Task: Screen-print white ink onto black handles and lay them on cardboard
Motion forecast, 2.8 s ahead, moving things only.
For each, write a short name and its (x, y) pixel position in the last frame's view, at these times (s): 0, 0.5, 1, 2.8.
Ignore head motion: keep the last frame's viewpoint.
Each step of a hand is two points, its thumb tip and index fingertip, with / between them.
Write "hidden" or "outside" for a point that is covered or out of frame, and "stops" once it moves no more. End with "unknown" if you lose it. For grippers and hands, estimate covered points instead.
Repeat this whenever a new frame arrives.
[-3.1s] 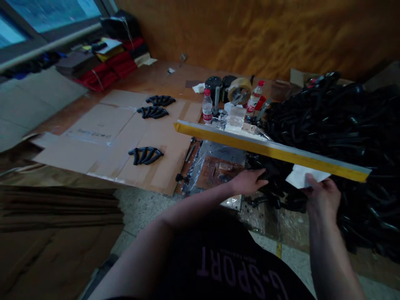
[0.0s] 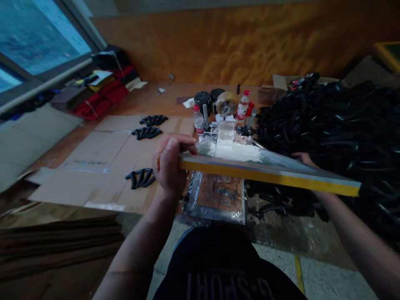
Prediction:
aluminium screen-printing frame with yellow edge: (247, 161) (241, 160) (228, 190) (244, 156)
left hand: (170, 144)/(194, 146) (173, 140)/(192, 145) (194, 195)/(194, 187) (179, 148)/(193, 144)
right hand: (291, 162)/(293, 154) (222, 191)/(215, 186) (243, 163)/(247, 148) (247, 170)/(249, 172)

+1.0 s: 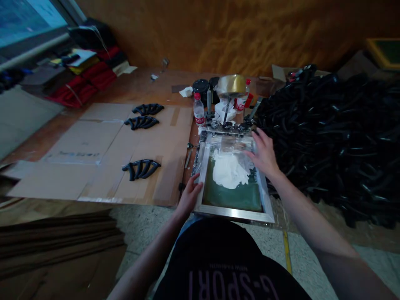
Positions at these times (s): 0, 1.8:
aluminium screen-printing frame with yellow edge: (233, 177) (253, 141)
left hand: (201, 182)/(199, 175) (191, 132)/(202, 129)
right hand: (248, 151)/(252, 136) (250, 158)/(251, 160)

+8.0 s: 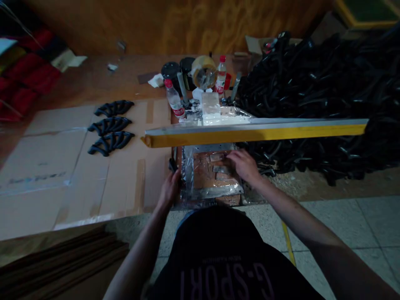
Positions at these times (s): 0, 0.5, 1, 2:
aluminium screen-printing frame with yellow edge: (234, 127) (234, 127) (226, 163) (220, 164)
small squeegee: (211, 105) (211, 105) (211, 105) (214, 174)
black plastic handle: (173, 167) (159, 181) (155, 181) (155, 181)
black plastic handle: (230, 159) (221, 169) hidden hidden
left hand: (179, 171)/(182, 178) (158, 147)/(166, 149) (182, 169)/(190, 164) (195, 178)/(191, 168)
right hand: (234, 162)/(227, 160) (229, 164)/(221, 159) (250, 149)/(245, 151) (222, 171)/(216, 171)

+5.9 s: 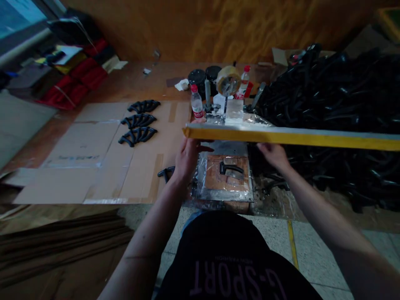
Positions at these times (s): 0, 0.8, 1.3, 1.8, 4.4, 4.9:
aluminium screen-printing frame with yellow edge: (262, 132) (261, 132) (261, 132) (238, 168) (257, 136) (259, 131)
black plastic handle: (231, 168) (155, 184) (159, 180) stops
black plastic handle: hidden hidden (229, 171) hidden (152, 183) (150, 185)
black plastic handle: hidden hidden hidden hidden (265, 170) (228, 170)
left hand: (191, 131)/(202, 127) (165, 187)/(165, 189) (181, 142)/(188, 141) (203, 175)/(205, 168) (163, 179)/(161, 189) (190, 120)/(207, 126)
right hand: (259, 145)/(259, 146) (275, 170)/(267, 166) (237, 173)/(227, 168) (260, 157)/(253, 151) (268, 173)/(260, 166) (232, 171)/(224, 166)

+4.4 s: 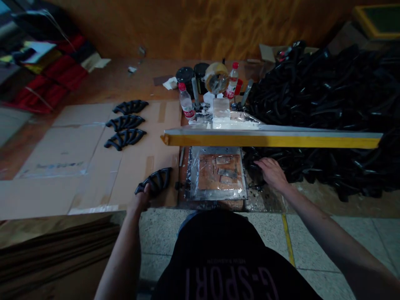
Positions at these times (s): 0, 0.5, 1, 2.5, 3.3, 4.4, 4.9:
aluminium screen-printing frame with yellow edge: (247, 133) (249, 129) (231, 166) (253, 129) (256, 121) stops
black plastic handle: (167, 175) (167, 175) (167, 175) (167, 175) (164, 176) (155, 168) (136, 156)
black plastic handle: (159, 178) (159, 178) (159, 178) (159, 178) (156, 180) (147, 168) (129, 157)
black plastic handle: (151, 182) (151, 182) (151, 182) (151, 182) (145, 187) (138, 170) (121, 159)
black plastic handle: (142, 188) (135, 193) (135, 193) (135, 193) (134, 194) (128, 172) (115, 160)
black plastic handle: (255, 167) (218, 170) hidden (215, 171) (127, 203) (119, 176) (107, 163)
left hand: (153, 184)/(152, 194) (172, 122)/(192, 127) (198, 179)/(198, 169) (174, 132)/(192, 128) (144, 196)/(151, 199) (147, 181)/(143, 173) (136, 169)/(125, 161)
right hand: (260, 170)/(252, 163) (224, 170)/(217, 166) unknown

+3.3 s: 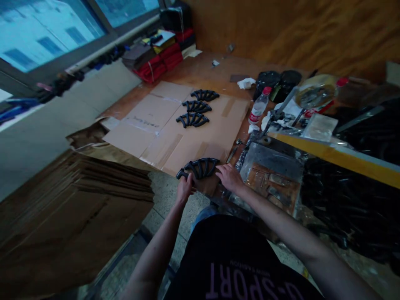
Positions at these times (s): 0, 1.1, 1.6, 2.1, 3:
aluminium screen-printing frame with yellow edge: (347, 154) (347, 154) (347, 154) (347, 154) (276, 188)
black plastic handle: (213, 165) (205, 154) (195, 138) stops
black plastic handle: (206, 166) (199, 151) (188, 136) stops
black plastic handle: (198, 167) (193, 149) (183, 134) stops
black plastic handle: (191, 169) (186, 148) (178, 134) stops
black plastic handle: (182, 173) (179, 147) (173, 134) stops
left hand: (194, 174)/(195, 179) (197, 162)/(196, 154) (193, 148)/(188, 138) (214, 163)/(210, 154) (260, 183)/(257, 177)
right hand: (216, 174)/(216, 170) (198, 168)/(199, 159) (200, 165)/(200, 161) (331, 238)/(320, 227) (334, 190)/(333, 184)

